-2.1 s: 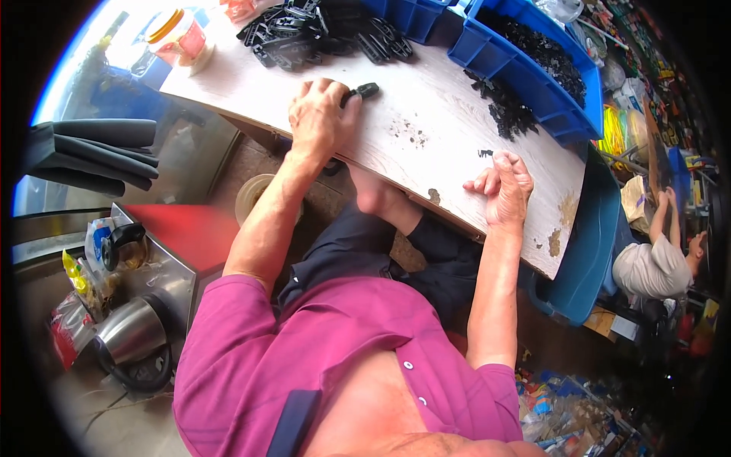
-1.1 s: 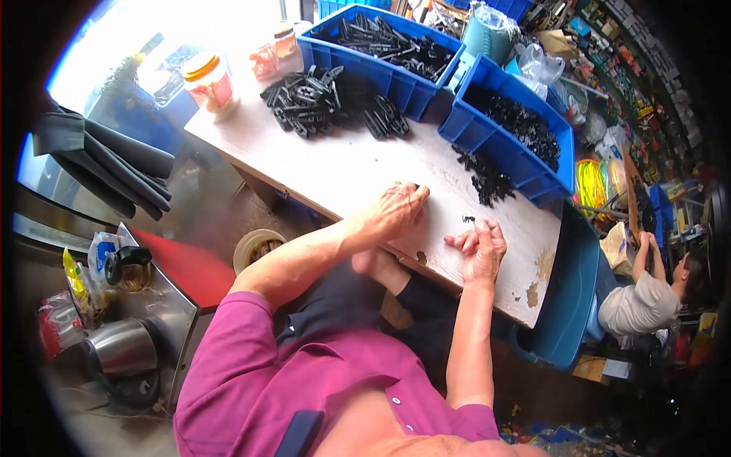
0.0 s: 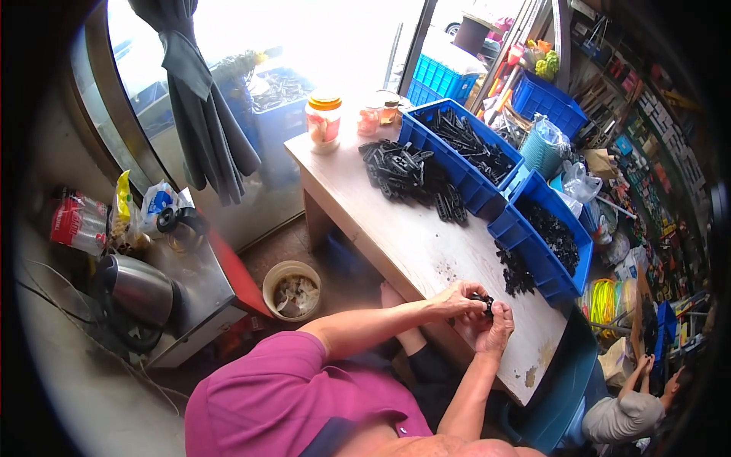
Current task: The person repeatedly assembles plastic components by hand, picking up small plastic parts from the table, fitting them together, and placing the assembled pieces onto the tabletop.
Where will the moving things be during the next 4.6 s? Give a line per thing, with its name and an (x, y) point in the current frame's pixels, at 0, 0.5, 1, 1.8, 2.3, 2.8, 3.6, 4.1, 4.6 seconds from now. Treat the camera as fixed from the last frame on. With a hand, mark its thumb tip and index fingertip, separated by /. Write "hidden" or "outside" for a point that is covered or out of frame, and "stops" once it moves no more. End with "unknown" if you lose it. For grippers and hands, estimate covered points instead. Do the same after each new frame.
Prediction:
black oblong plastic clip: (483, 302) (482, 304) (475, 303) (557, 356) hidden hidden hidden hidden hidden
small black plastic insert with spring: hidden hidden hidden hidden (492, 283) (492, 298) stops
left hand: (486, 305)/(487, 301) (486, 292)/(484, 296) (480, 293)/(478, 296) (494, 247)/(496, 244) (489, 279)/(490, 282) (490, 293)/(488, 295) (434, 215)/(440, 201) (416, 182)/(418, 174) (437, 224)/(443, 214)
right hand: (496, 304)/(497, 305) (493, 303)/(493, 301) (486, 298)/(478, 309) (567, 358)/(553, 360) (510, 303)/(507, 304) (491, 300)/(493, 299) stops

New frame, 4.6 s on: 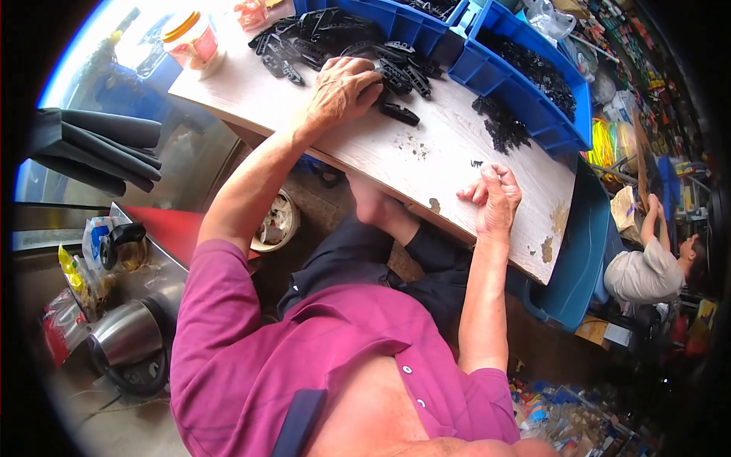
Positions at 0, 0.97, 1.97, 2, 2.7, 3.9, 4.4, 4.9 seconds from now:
black oblong plastic clip: (399, 113) (415, 150) (420, 149) (420, 149) (438, 163) (473, 171) (470, 175) (543, 196)
left hand: (377, 87)/(381, 73) (400, 159)/(416, 151) (413, 158)/(412, 141) (413, 158)/(412, 142) (429, 165)/(438, 155) (477, 160)/(476, 164) (473, 161)/(473, 166) (479, 129)/(488, 120)
right hand: (486, 168)/(486, 169) (487, 168)/(486, 167) (486, 167)/(485, 167) (486, 167)/(485, 168) (487, 169)/(485, 169) (487, 167)/(486, 166) (481, 169)/(474, 176) (553, 202)/(537, 212)

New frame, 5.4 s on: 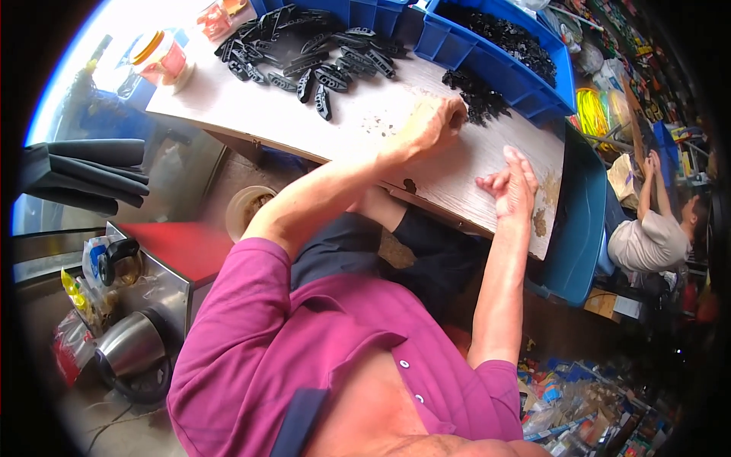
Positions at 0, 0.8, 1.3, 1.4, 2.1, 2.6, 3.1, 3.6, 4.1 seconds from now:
black oblong plastic clip: (323, 103) (323, 103) (332, 102) (338, 104) (371, 121) (447, 153) (449, 152) stops
left hand: (456, 123)/(463, 117) (462, 148)/(462, 148) (337, 108)/(331, 98) (343, 108)/(338, 100) (363, 131)/(363, 114) (454, 162)/(454, 147) (456, 151)/(454, 149) (445, 141)/(445, 145) (452, 144)/(450, 147)
right hand: (508, 151)/(504, 152) (477, 150)/(475, 149) (481, 153)/(482, 154) (481, 154)/(482, 155) (482, 154)/(482, 154) (472, 150)/(472, 149) (467, 150)/(467, 150) (463, 144)/(458, 152) (464, 148)/(464, 148)

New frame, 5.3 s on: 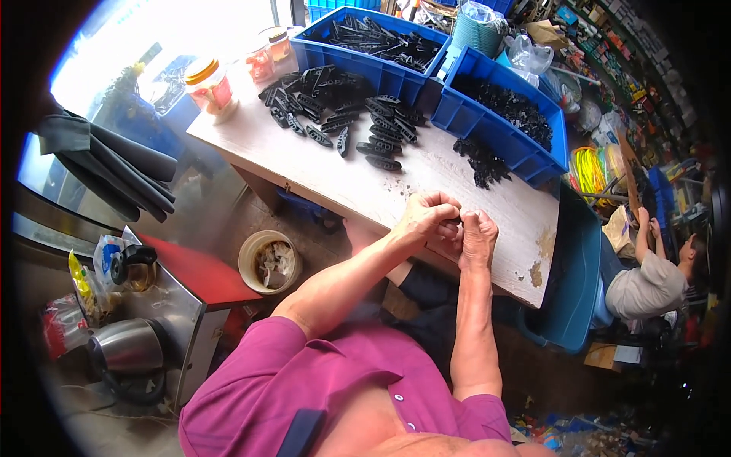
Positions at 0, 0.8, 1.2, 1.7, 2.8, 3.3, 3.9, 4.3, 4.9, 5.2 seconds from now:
black oblong plastic clip: (456, 221) (556, 237) hidden hidden hidden hidden hidden hidden hidden hidden
black oblong plastic clip: (384, 163) (408, 170) (410, 168) (409, 167) (409, 167) (420, 165) (453, 208) (459, 208) (463, 211) (464, 216)
small black plastic insert with spring: hidden hidden hidden (494, 192) (474, 211) (475, 209) (474, 202) hidden hidden hidden
left hand: (457, 209)/(456, 208) (399, 175)/(404, 161) (401, 174)/(404, 161) (422, 194)/(423, 184) (431, 192)/(424, 174) (411, 170)/(411, 154) (457, 215)/(459, 203) (466, 215)/(470, 209) (459, 200)/(459, 204) (462, 207)/(462, 207)
right hand: (465, 209)/(464, 222) (528, 216)/(526, 222) (490, 184)/(491, 184) (502, 192)/(497, 198) (486, 213)/(485, 213) (485, 210)/(485, 212) (486, 209)/(486, 207) (474, 211)/(477, 208) (472, 206)/(467, 215) (477, 204)/(468, 215)

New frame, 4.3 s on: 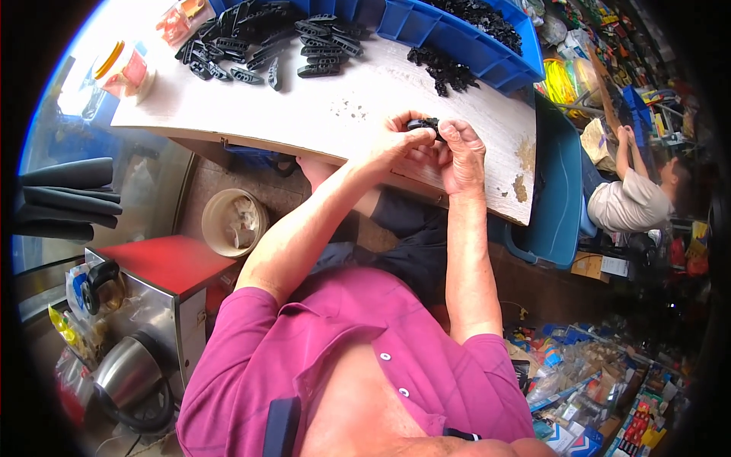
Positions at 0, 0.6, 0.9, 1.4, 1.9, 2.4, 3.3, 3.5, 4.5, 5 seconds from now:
black oblong plastic clip: (424, 126) (429, 129) (431, 134) (519, 135) hidden hidden hidden hidden hidden hidden
black oblong plastic clip: (319, 71) (319, 71) (319, 71) (340, 75) (355, 83) (351, 82) (351, 82) (351, 82) (406, 120) (418, 125)
small black plastic insert with spring: hidden hidden hidden hidden hidden (446, 92) (411, 117) (414, 114) hidden hidden
left hand: (433, 133)/(436, 126) (422, 117)/(423, 121) (427, 124)/(427, 125) (344, 101)/(343, 77) (362, 111)/(361, 92) (382, 122)/(378, 105) (407, 105)/(407, 108) (385, 93)/(369, 82) (410, 124)/(408, 112) (416, 115)/(415, 113)
right hand: (442, 127)/(445, 124) (439, 122)/(434, 133) (445, 119)/(435, 133) (536, 146)/(524, 153) (445, 94)/(448, 98) (450, 94)/(448, 104) (418, 116)/(422, 115) (428, 114)/(431, 114) stops

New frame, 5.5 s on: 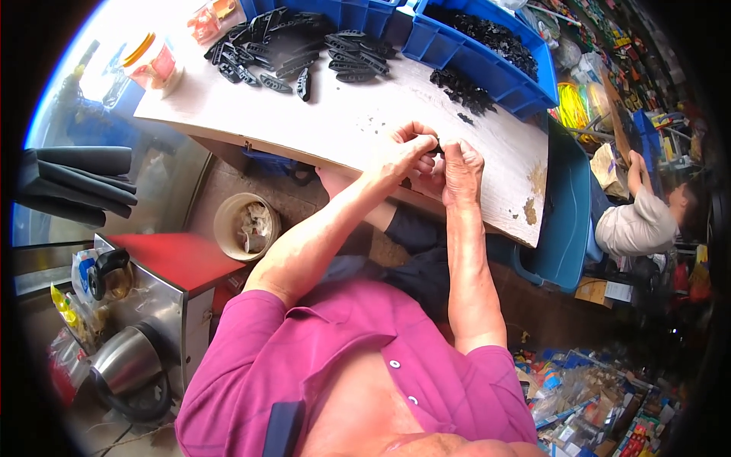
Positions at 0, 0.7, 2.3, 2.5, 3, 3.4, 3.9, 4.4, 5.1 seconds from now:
black oblong plastic clip: (355, 77) (382, 83) (379, 93) (379, 93) (387, 110) (431, 138) (438, 144) (436, 143) (537, 175)
small black plastic insert with spring: (466, 119) (466, 119) (433, 133) (436, 133) (439, 131) hidden hidden hidden hidden
left hand: (434, 141)/(433, 140) (372, 95)/(380, 77) (429, 126)/(428, 127) (408, 106)/(392, 89) (382, 118)/(379, 104) (437, 145)/(434, 133) (439, 135)/(436, 134) (431, 134)/(432, 137) (444, 105)/(442, 99)
right hand: (445, 137)/(442, 151) (507, 146)/(506, 153) (441, 135)/(442, 133) (448, 136)/(449, 135) (453, 134)/(453, 133) (458, 136)/(457, 135) (448, 138)/(449, 138) (445, 136)/(441, 150) (548, 177)/(536, 183)

